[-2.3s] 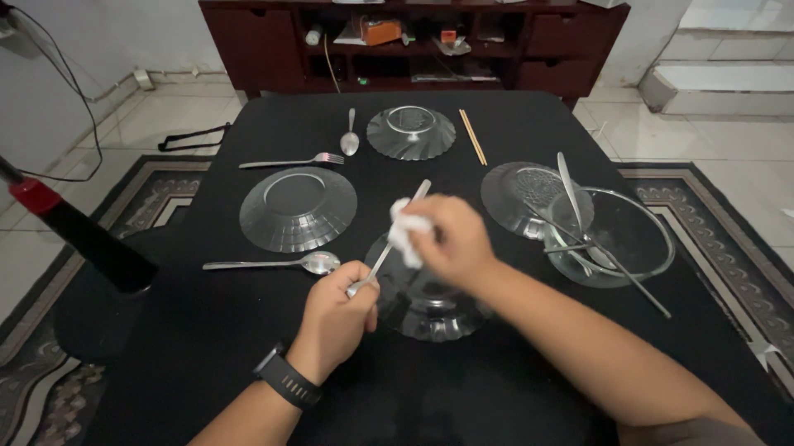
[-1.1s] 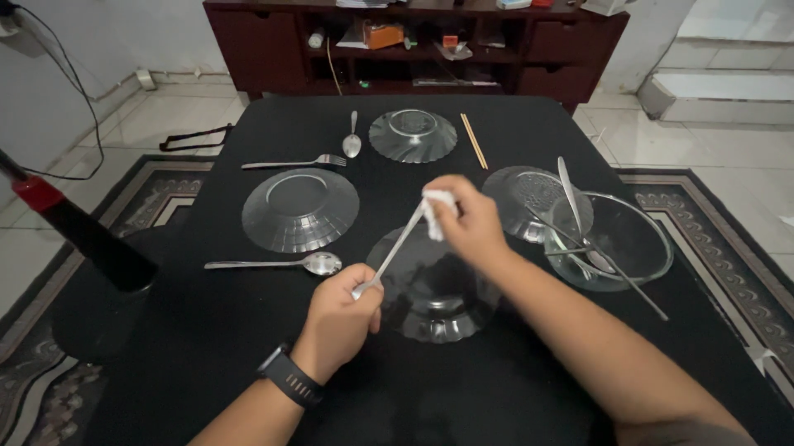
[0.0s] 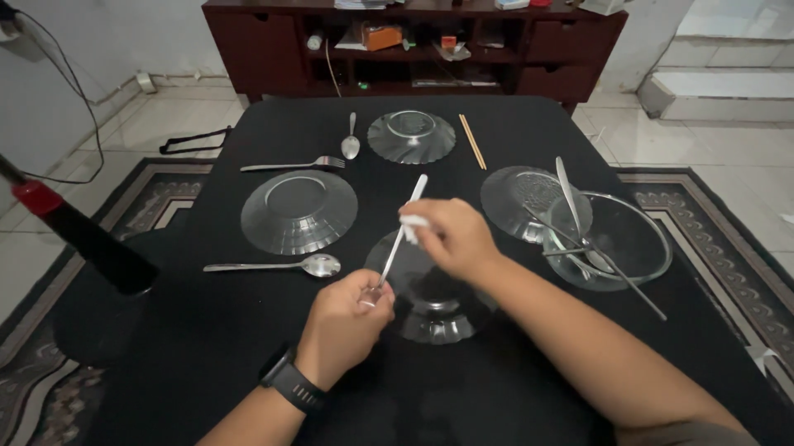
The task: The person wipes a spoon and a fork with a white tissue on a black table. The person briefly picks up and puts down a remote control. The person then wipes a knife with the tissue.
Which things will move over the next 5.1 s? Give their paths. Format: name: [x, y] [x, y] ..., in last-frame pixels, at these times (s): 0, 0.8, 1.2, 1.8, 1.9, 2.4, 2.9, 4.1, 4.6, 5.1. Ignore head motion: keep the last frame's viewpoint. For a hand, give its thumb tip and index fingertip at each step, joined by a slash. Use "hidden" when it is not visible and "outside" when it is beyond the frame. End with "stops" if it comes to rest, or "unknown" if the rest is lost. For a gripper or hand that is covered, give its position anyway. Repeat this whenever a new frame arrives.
long-handled metal spoon: [392, 254] [400, 256] [390, 245] [395, 252] [393, 248] [393, 262] [415, 266] outside [363, 252] [432, 193]
white tissue: [413, 227] [427, 215] [381, 283] [399, 250] [381, 285] [426, 212] [442, 220] [255, 397] [387, 201] [451, 146]
black remote control: hidden hidden hidden hidden hidden hidden hidden outside outside [342, 222]
left hand: [386, 301]/[393, 304] [386, 309]/[394, 311] [385, 303]/[376, 300] [390, 299]/[385, 311] [386, 305]/[378, 305] [387, 305]/[392, 308] [413, 303]/[405, 297] outside outside [350, 207]/[361, 226]
right hand: [421, 229]/[404, 212] [432, 213]/[417, 200] [388, 278]/[370, 272] [407, 251]/[387, 239] [391, 277]/[372, 274] [431, 212]/[417, 195] [430, 223]/[424, 203] [233, 405]/[241, 367] [373, 192]/[378, 170] [441, 138]/[450, 113]

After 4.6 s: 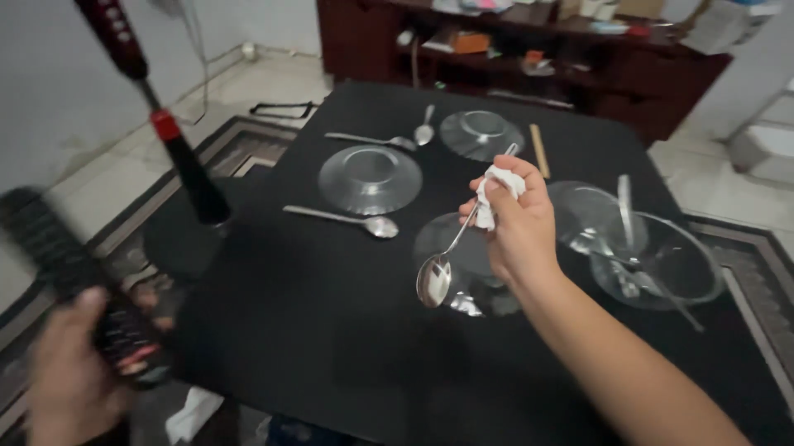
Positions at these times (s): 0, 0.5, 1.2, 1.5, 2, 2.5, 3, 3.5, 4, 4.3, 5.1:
long-handled metal spoon: [462, 233] [536, 200] [552, 225] [546, 227] [545, 228] [543, 230] [543, 230] [536, 233] [484, 242] [483, 237] [461, 227]
white tissue: [498, 193] [568, 162] [583, 186] [576, 188] [575, 188] [574, 189] [574, 191] [568, 191] [512, 207] [513, 207] [479, 220]
black remote control: [82, 287] [449, 202] [477, 216] [475, 219] [476, 220] [479, 223] [480, 225] [437, 190] [253, 248] [263, 247] [254, 254]
left hand: [100, 289]/[131, 293] [461, 191]/[463, 211] [496, 200]/[491, 222] [492, 203]/[490, 216] [483, 204]/[492, 228] [479, 203]/[491, 231] [480, 208]/[489, 232] [472, 203]/[451, 185] [268, 262]/[250, 232] [309, 250]/[274, 212] [445, 263]/[456, 272]
right hand: [487, 182]/[496, 164] [560, 152]/[575, 131] [574, 175]/[585, 155] [569, 176]/[578, 155] [566, 178]/[577, 157] [568, 179]/[576, 157] [565, 181]/[573, 159] [559, 179]/[568, 157] [504, 197]/[505, 180] [506, 197]/[510, 177] [473, 211]/[470, 198]

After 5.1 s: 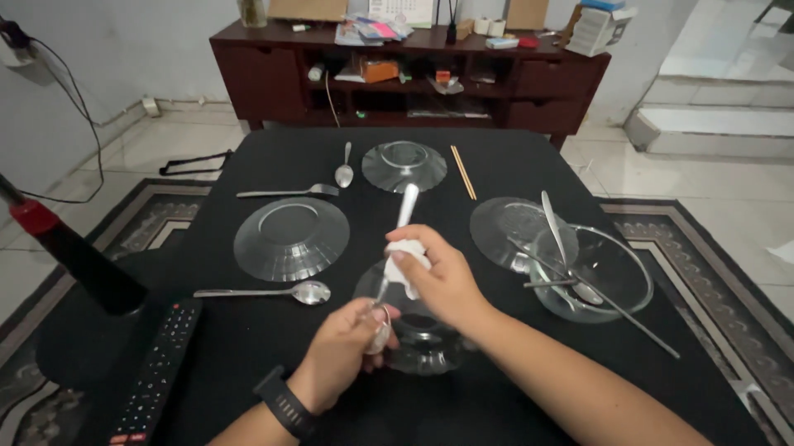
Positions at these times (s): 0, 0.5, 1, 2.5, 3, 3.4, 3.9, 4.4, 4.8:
long-handled metal spoon: [388, 273] [404, 285] [419, 287] [405, 296] [412, 285] [413, 283] [425, 275] stops
white tissue: [404, 263] [396, 269] [450, 223] [428, 243] [437, 231] [438, 231] [451, 226] stops
black remote control: [158, 372] [158, 372] [158, 372] [158, 372] [158, 372] [142, 360] [305, 321] [299, 317] [172, 360]
left hand: [383, 313]/[396, 317] [390, 328]/[403, 339] [400, 339]/[411, 350] [394, 332]/[407, 343] [192, 401]/[110, 376] [187, 378]/[155, 364] [291, 298]/[328, 313] [292, 296]/[317, 302] [165, 342]/[161, 324]
right hand: [396, 256]/[389, 242] [400, 264]/[386, 253] [445, 208]/[438, 201] [419, 237]/[412, 224] [429, 224]/[426, 211] [429, 221]/[428, 209] [443, 217]/[442, 204] stops

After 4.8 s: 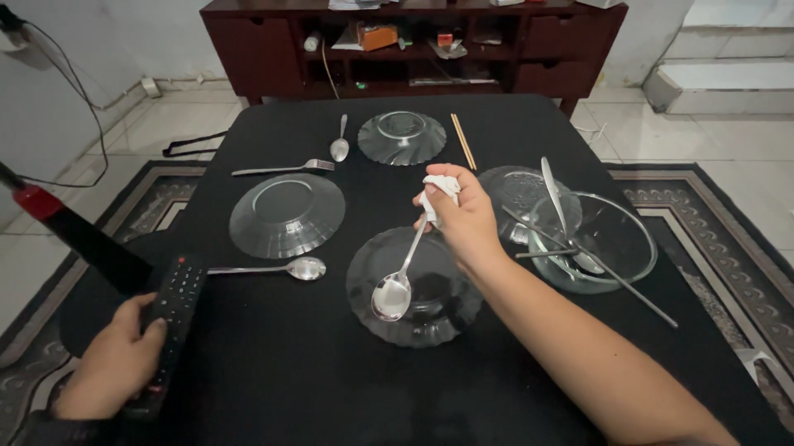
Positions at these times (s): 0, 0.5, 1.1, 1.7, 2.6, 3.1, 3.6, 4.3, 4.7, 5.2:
long-handled metal spoon: [413, 248] [405, 248] [374, 239] [391, 248] [385, 245] [381, 247] [403, 278] [397, 277] [413, 330] [488, 287]
white tissue: [438, 196] [431, 192] [374, 275] [420, 213] [378, 281] [406, 220] [426, 208] hidden hidden [512, 295]
left hand: [160, 317]/[157, 300] [234, 278]/[217, 260] [377, 274]/[387, 286] [387, 288]/[401, 301] [381, 288]/[391, 319] [381, 286]/[392, 304] [398, 310]/[408, 329] [386, 313]/[402, 316] [383, 332]/[415, 358] [448, 285]/[432, 248]
right hand: [429, 185]/[428, 174] [421, 183]/[420, 168] [369, 272]/[358, 257] [416, 205]/[406, 192] [377, 279]/[359, 265] [416, 214]/[397, 200] [430, 195]/[415, 184] [427, 247]/[402, 234] [441, 321]/[420, 304] [491, 297]/[485, 284]

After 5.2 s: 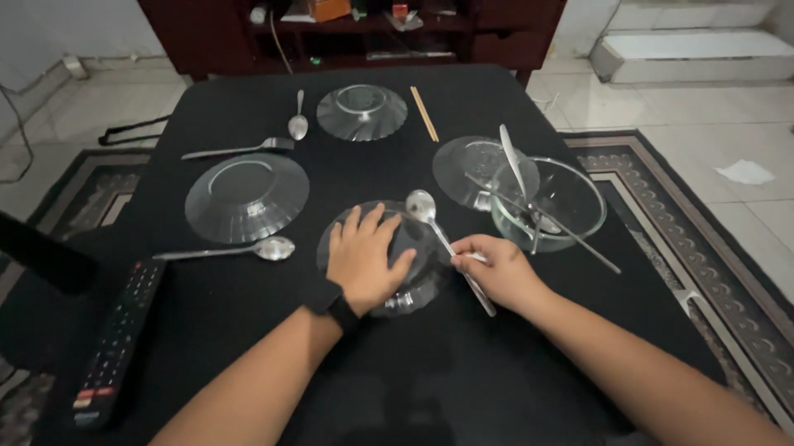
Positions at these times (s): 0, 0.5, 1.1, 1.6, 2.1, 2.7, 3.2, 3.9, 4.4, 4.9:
white tissue: [475, 258] [477, 256] [468, 258] [470, 259] [522, 217] [606, 150] hidden hidden hidden hidden
long thin metal stick: [574, 238] [574, 238] [574, 238] [574, 238] [574, 238] [574, 238] [574, 238] [574, 238] [532, 228] [528, 223]
left hand: [413, 252]/[396, 217] [414, 263]/[399, 227] [403, 263]/[396, 229] [402, 263]/[397, 228] [403, 267]/[397, 228] [423, 249]/[419, 198] [473, 185]/[486, 160] [480, 216]/[484, 158] [488, 224]/[483, 149] [418, 210]/[419, 187]
right hand: [455, 261]/[450, 250] [461, 262]/[457, 243] [458, 260]/[450, 241] [459, 262]/[451, 238] [438, 303]/[430, 301] [573, 165]/[551, 147] [489, 199]/[489, 192] [554, 185]/[539, 181] [536, 226]/[520, 214] [476, 345]/[470, 345]

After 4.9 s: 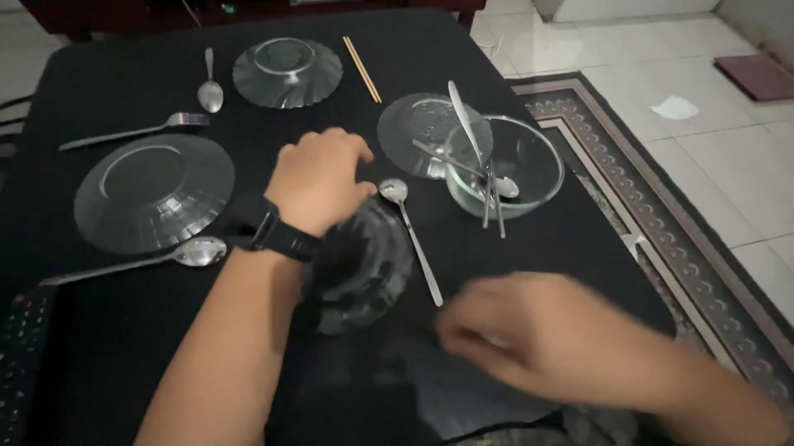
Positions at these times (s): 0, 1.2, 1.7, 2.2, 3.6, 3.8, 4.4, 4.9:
white tissue: hidden [595, 149] hidden hidden [269, 156] [269, 168] [255, 179] [273, 169]
long thin metal stick: [496, 198] [496, 198] [519, 195] [359, 128] [155, 52] [201, 77] [196, 85] [205, 96]
left hand: [371, 188]/[369, 160] [418, 214]/[420, 170] [478, 206]/[482, 193] [352, 134]/[412, 129] [229, 169]/[218, 155] [248, 199]/[245, 154] [216, 178]/[213, 160] [222, 194]/[217, 191]
right hand: [452, 346]/[445, 344] [568, 156]/[553, 131] [510, 190]/[499, 179] [358, 148]/[330, 129] [275, 167]/[263, 125] [268, 166]/[265, 136] [269, 180]/[269, 159] [299, 127]/[301, 132]

